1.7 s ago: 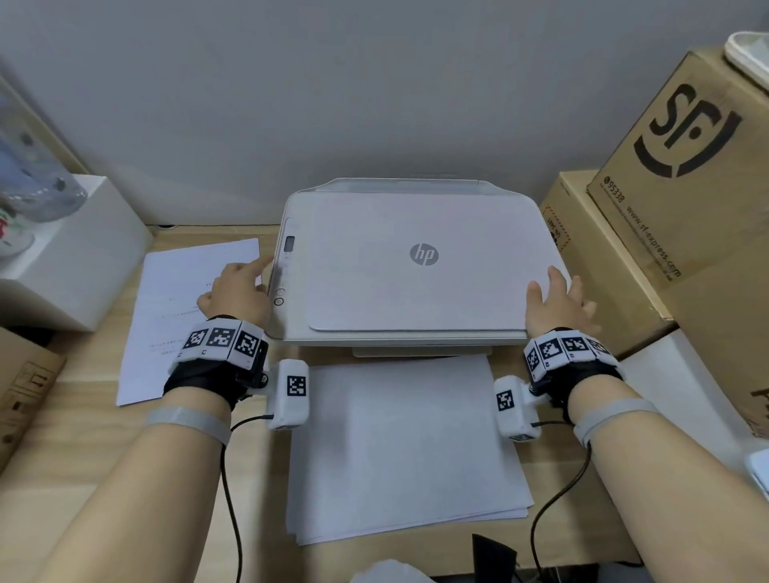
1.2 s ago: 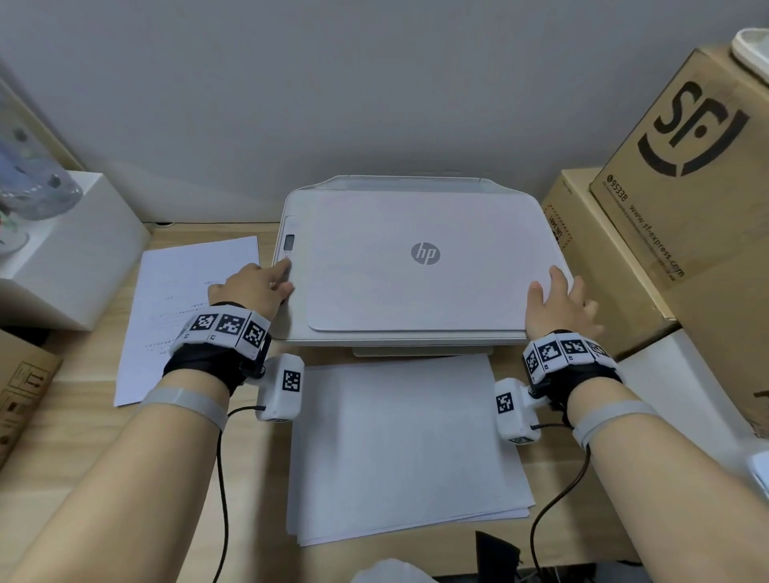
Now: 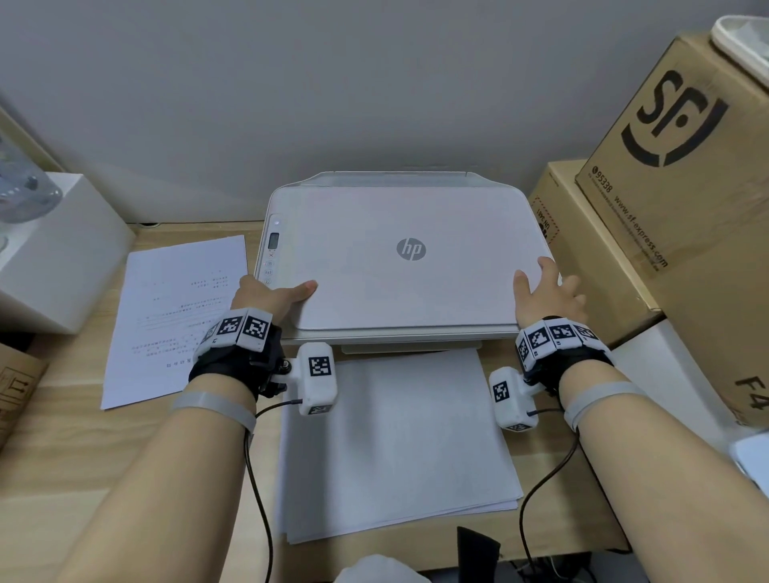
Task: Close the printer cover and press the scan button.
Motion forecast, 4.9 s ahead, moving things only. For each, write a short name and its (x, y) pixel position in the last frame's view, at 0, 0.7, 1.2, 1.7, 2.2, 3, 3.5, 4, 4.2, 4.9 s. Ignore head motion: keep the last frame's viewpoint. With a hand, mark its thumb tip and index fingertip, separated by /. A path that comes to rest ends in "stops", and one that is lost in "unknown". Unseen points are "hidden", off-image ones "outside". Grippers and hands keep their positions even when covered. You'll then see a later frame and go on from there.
left hand: (312, 282)/(262, 286) (309, 283)/(259, 285) (309, 283)/(261, 285) (309, 282)/(260, 283) (309, 284)/(260, 286) (308, 282)/(260, 286) (308, 284)/(259, 287) (309, 284)/(260, 286) (308, 285)/(260, 287) (307, 290)/(284, 269)
right hand: (522, 273)/(544, 262) (523, 275)/(543, 263) (521, 274)/(544, 263) (522, 274)/(544, 263) (521, 273)/(544, 262) (522, 274)/(544, 262) (522, 275)/(544, 262) (521, 274)/(544, 261) (520, 274)/(547, 260) (524, 288)/(557, 278)

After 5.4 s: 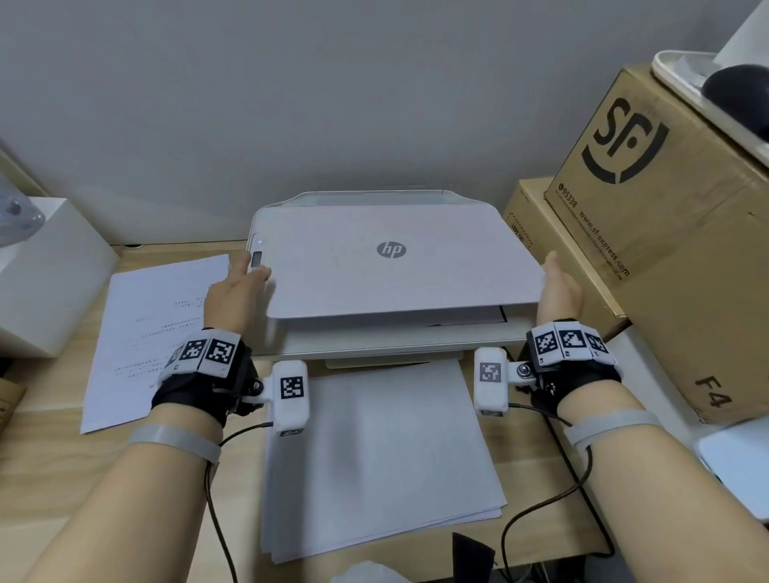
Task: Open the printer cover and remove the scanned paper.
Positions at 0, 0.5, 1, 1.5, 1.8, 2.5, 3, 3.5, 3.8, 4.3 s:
white HP printer cover: (394, 255) (407, 156) (394, 105) stops
white paper sheet: (384, 321) (384, 321) (384, 321) (384, 321) (384, 321) (385, 271) (403, 243) (392, 326) (389, 410) (377, 446)
left hand: (271, 265)/(265, 261) (239, 166)/(266, 158) (290, 155)/(272, 112) (286, 213)/(272, 176) (306, 290)/(289, 254) (312, 310)/(300, 275) (300, 286)/(265, 256) (287, 362)/(297, 361) (285, 434)/(297, 449) (290, 476)/(273, 490)
right hand: (548, 255)/(528, 273) (563, 159)/(555, 156) (513, 139)/(508, 151) (478, 199)/(490, 192) (459, 270)/(479, 260) (460, 282)/(482, 270) (483, 268)/(482, 258) (480, 363)/(476, 355) (465, 425)/(465, 424) (455, 448)/(468, 441)

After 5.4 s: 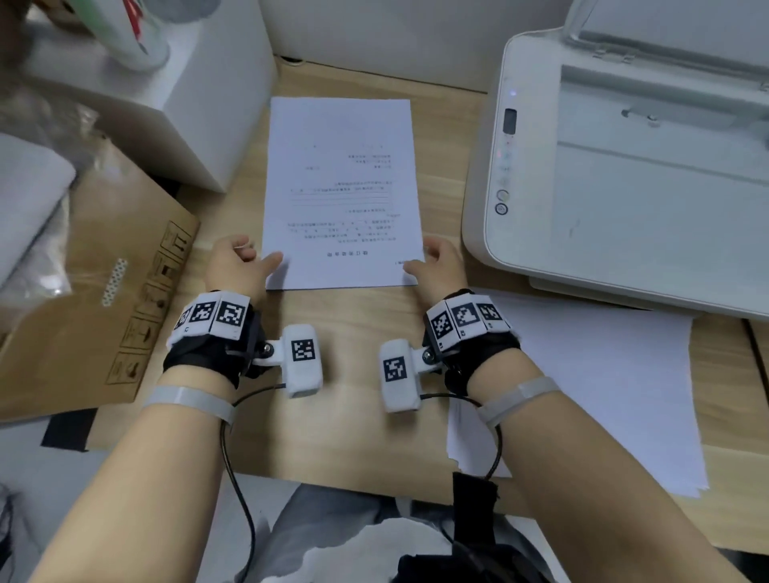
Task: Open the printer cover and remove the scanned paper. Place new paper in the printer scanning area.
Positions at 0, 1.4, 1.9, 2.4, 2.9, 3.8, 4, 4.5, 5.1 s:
white paper sheet with printed text: (342, 192) (339, 175) (662, 37) (742, 176) (687, 195) (682, 189) (682, 187) (681, 187) (702, 187)
left hand: (277, 250)/(247, 238) (309, 156)/(337, 190) (448, 123)/(428, 72) (598, 186)/(598, 145) (581, 200)/(555, 138) (572, 226)/(565, 174) (572, 226)/(560, 175) stops
right hand: (404, 262)/(419, 240) (401, 239)/(381, 210) outside outside outside outside outside outside (651, 227)/(658, 171)

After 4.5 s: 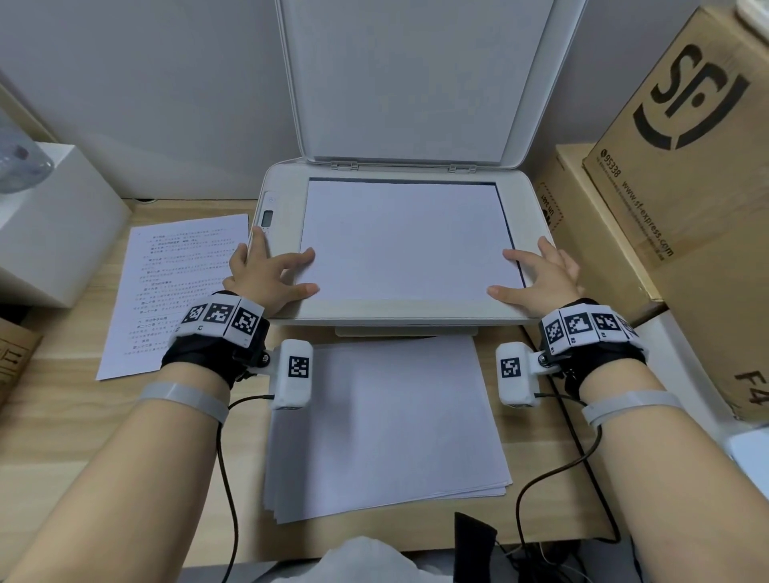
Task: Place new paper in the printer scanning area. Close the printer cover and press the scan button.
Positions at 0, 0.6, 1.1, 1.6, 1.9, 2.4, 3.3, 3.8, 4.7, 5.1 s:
left hand: (315, 283)/(309, 251) (317, 282)/(308, 249) (315, 286)/(310, 251) (321, 285)/(308, 231) (319, 287)/(312, 242) (325, 284)/(321, 233) (321, 286)/(323, 240) (319, 286)/(320, 233) (321, 290)/(316, 235) (317, 289)/(312, 235)
right hand: (488, 290)/(502, 254) (344, 269)/(355, 232) (461, 272)/(484, 248) (358, 250)/(360, 239) (461, 233)/(481, 228) (380, 208)/(395, 205) (430, 192)/(444, 196) (308, 215)/(329, 222) (347, 246)/(360, 248) (475, 242)/(482, 237)

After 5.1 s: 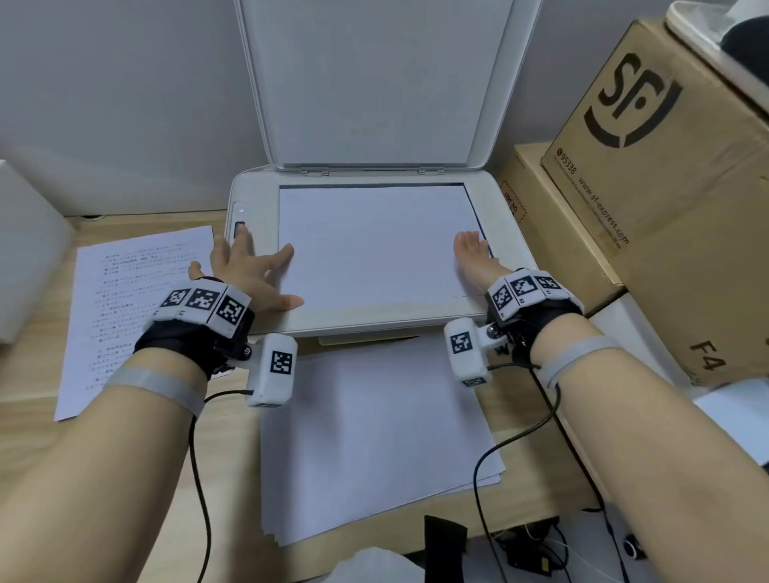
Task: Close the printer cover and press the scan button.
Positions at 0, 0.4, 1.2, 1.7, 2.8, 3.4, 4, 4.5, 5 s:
white HP printer cover: (382, 78) (382, 78) (394, 63) (403, 176) (387, 242) stops
left hand: (300, 300)/(290, 245) (318, 247)/(290, 202) (254, 29)/(241, 33) (224, 140)/(270, 161) (289, 283)/(256, 243) (223, 267)/(235, 247) (206, 281)/(233, 254) (288, 273)/(222, 265) (286, 274)/(225, 268)
right hand: (454, 242)/(458, 237) (465, 172)/(472, 197) (492, 36)/(542, 53) (591, 142)/(559, 164) (499, 268)/(503, 252) (493, 262)/(505, 244) (493, 262)/(506, 244) stops

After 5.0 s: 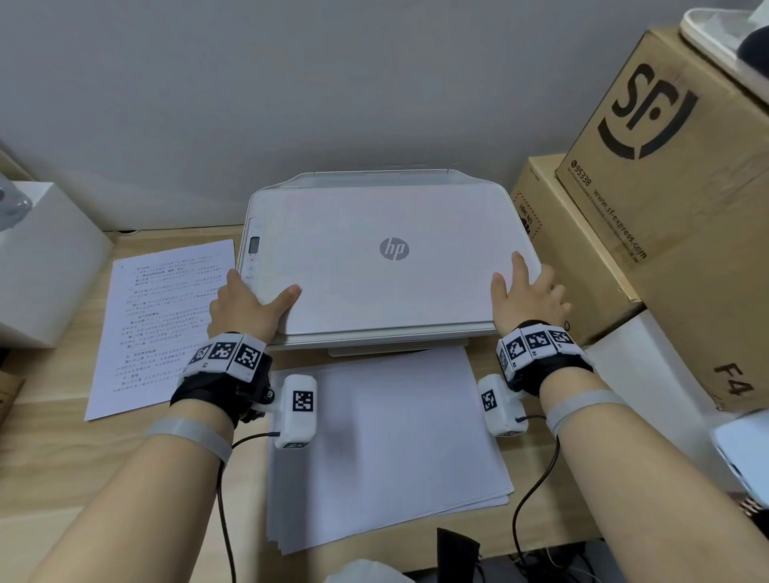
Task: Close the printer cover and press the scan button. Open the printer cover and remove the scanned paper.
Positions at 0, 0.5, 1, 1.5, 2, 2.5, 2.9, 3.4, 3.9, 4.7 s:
white HP printer cover: (395, 255) (395, 255) (395, 255) (395, 255) (395, 255) (395, 255) (395, 255) (395, 255) (394, 254) (403, 209)
left hand: (294, 286)/(238, 280) (295, 284)/(237, 279) (294, 286)/(237, 278) (294, 286)/(237, 279) (294, 287)/(234, 277) (294, 286)/(237, 279) (295, 286)/(237, 279) (295, 287)/(236, 280) (295, 293)/(268, 268) (203, 211)/(259, 211)
right hand: (499, 275)/(520, 254) (498, 275)/(520, 254) (499, 276)/(520, 254) (500, 276)/(520, 255) (499, 276)/(520, 254) (500, 275)/(520, 254) (499, 276)/(520, 254) (493, 279)/(543, 262) (493, 288)/(541, 270) (609, 201)/(558, 207)

